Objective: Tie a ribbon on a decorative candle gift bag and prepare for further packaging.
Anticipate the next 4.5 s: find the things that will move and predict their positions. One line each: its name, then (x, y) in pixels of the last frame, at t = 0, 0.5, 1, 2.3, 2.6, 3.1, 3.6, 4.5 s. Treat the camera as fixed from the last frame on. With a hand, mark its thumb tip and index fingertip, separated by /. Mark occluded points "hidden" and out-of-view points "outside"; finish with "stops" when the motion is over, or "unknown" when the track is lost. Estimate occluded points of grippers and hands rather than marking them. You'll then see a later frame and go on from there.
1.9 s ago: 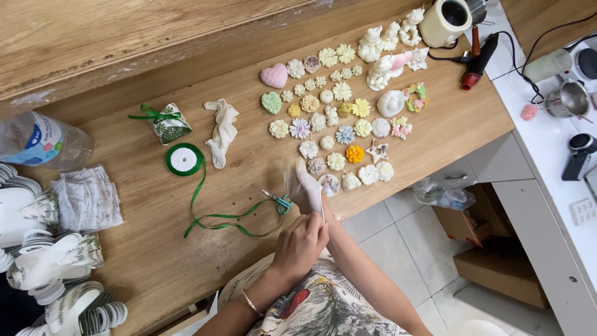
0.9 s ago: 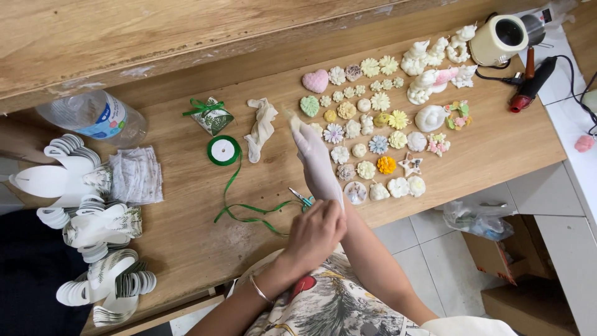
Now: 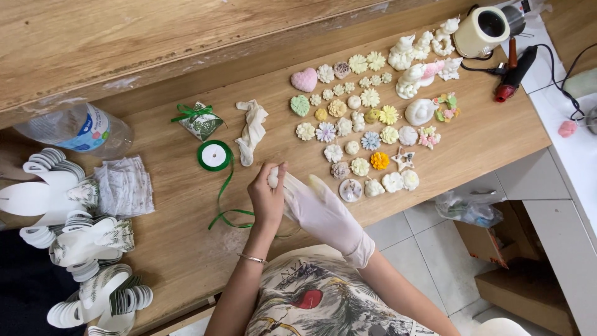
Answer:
left hand: (287, 166)/(284, 170) (328, 217)/(302, 191) (357, 239)/(347, 235) (282, 188)/(280, 189) (281, 206)/(276, 196) (260, 189)/(257, 179) (276, 191)/(264, 174) (250, 160)/(258, 154)
right hand: (311, 178)/(284, 171) (323, 178)/(320, 160) (333, 137)/(313, 121) (286, 187)/(287, 173) (280, 197)/(281, 192) (278, 210)/(278, 203) (285, 213)/(285, 209) (263, 236)/(262, 231)

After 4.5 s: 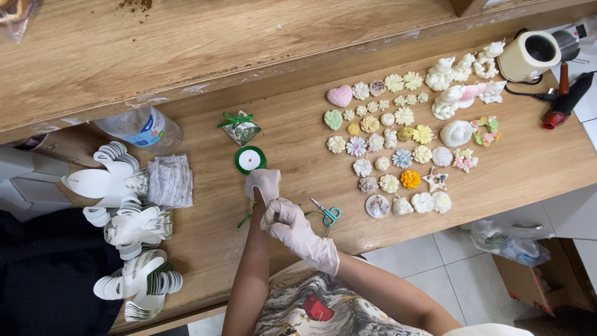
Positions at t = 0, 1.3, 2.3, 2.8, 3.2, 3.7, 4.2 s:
left hand: (273, 161)/(281, 156) (290, 187)/(302, 182) (303, 172)/(302, 164) (317, 193)/(321, 193) (298, 184)/(303, 173) (283, 167)/(300, 164) (295, 167)/(297, 165)
right hand: (273, 232)/(273, 227) (338, 154)/(330, 166) (302, 212)/(301, 199) (309, 225)/(317, 224) (304, 230)/(306, 220) (287, 226)/(286, 221) (298, 213)/(306, 199)

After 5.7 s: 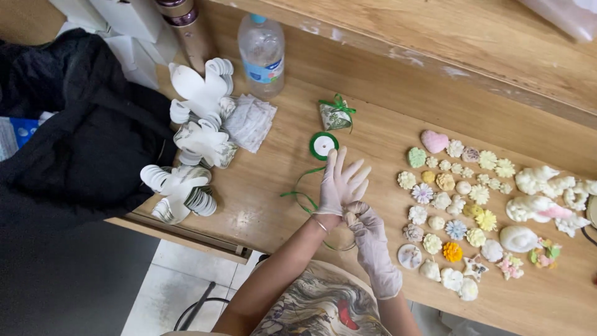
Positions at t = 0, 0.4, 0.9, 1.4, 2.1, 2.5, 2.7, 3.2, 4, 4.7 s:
small printed clear plastic bag: hidden hidden hidden hidden (254, 108) (260, 104) (311, 180) (389, 199) (406, 238) (382, 201)
left hand: (326, 156)/(344, 147) (319, 160)/(325, 155) (280, 94)/(297, 77) (239, 79)/(232, 70) (245, 85)/(243, 73) (261, 84)/(259, 75) (324, 150)/(327, 135) (379, 163)/(376, 163) (404, 228)/(409, 176) (380, 214)/(394, 182)
right hand: (343, 216)/(345, 213) (316, 222)/(321, 220) (305, 180)/(306, 175) (319, 204)/(319, 199) (328, 202)/(328, 195) (331, 210)/(333, 200) (331, 190)/(345, 166) (414, 202)/(412, 193) (409, 223)/(404, 215) (388, 217)/(394, 185)

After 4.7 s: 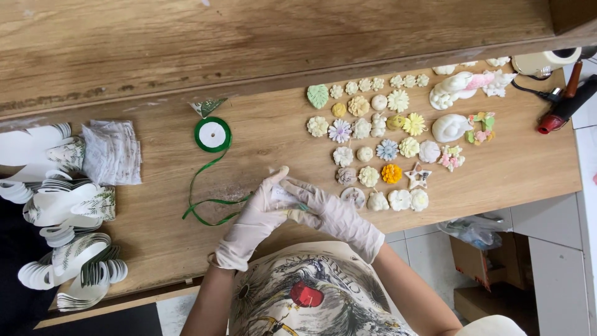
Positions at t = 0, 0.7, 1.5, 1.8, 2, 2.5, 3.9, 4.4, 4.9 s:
small printed clear plastic bag: (285, 197) (305, 168) (293, 169) (286, 168) (288, 168) (286, 167) (290, 199) (290, 200) (285, 208)
green heart-shaped candle: (318, 95) (318, 95) (319, 97) (311, 95) (311, 94) (303, 143) (289, 194) (290, 196) (294, 203)
left hand: (287, 214)/(287, 171) (323, 213)/(310, 131) (308, 191)/(279, 139) (303, 189)/(265, 138) (305, 189)/(264, 137) (302, 194)/(260, 129) (283, 229)/(281, 161) (291, 223)/(273, 155) (275, 206)/(278, 194)
right hand: (292, 217)/(282, 182) (314, 169)/(307, 163) (322, 102)/(326, 84) (308, 107)/(316, 82) (309, 105)/(315, 79) (311, 158)/(305, 122) (296, 204)/(294, 190) (298, 190)/(287, 186) (310, 202)/(299, 192)

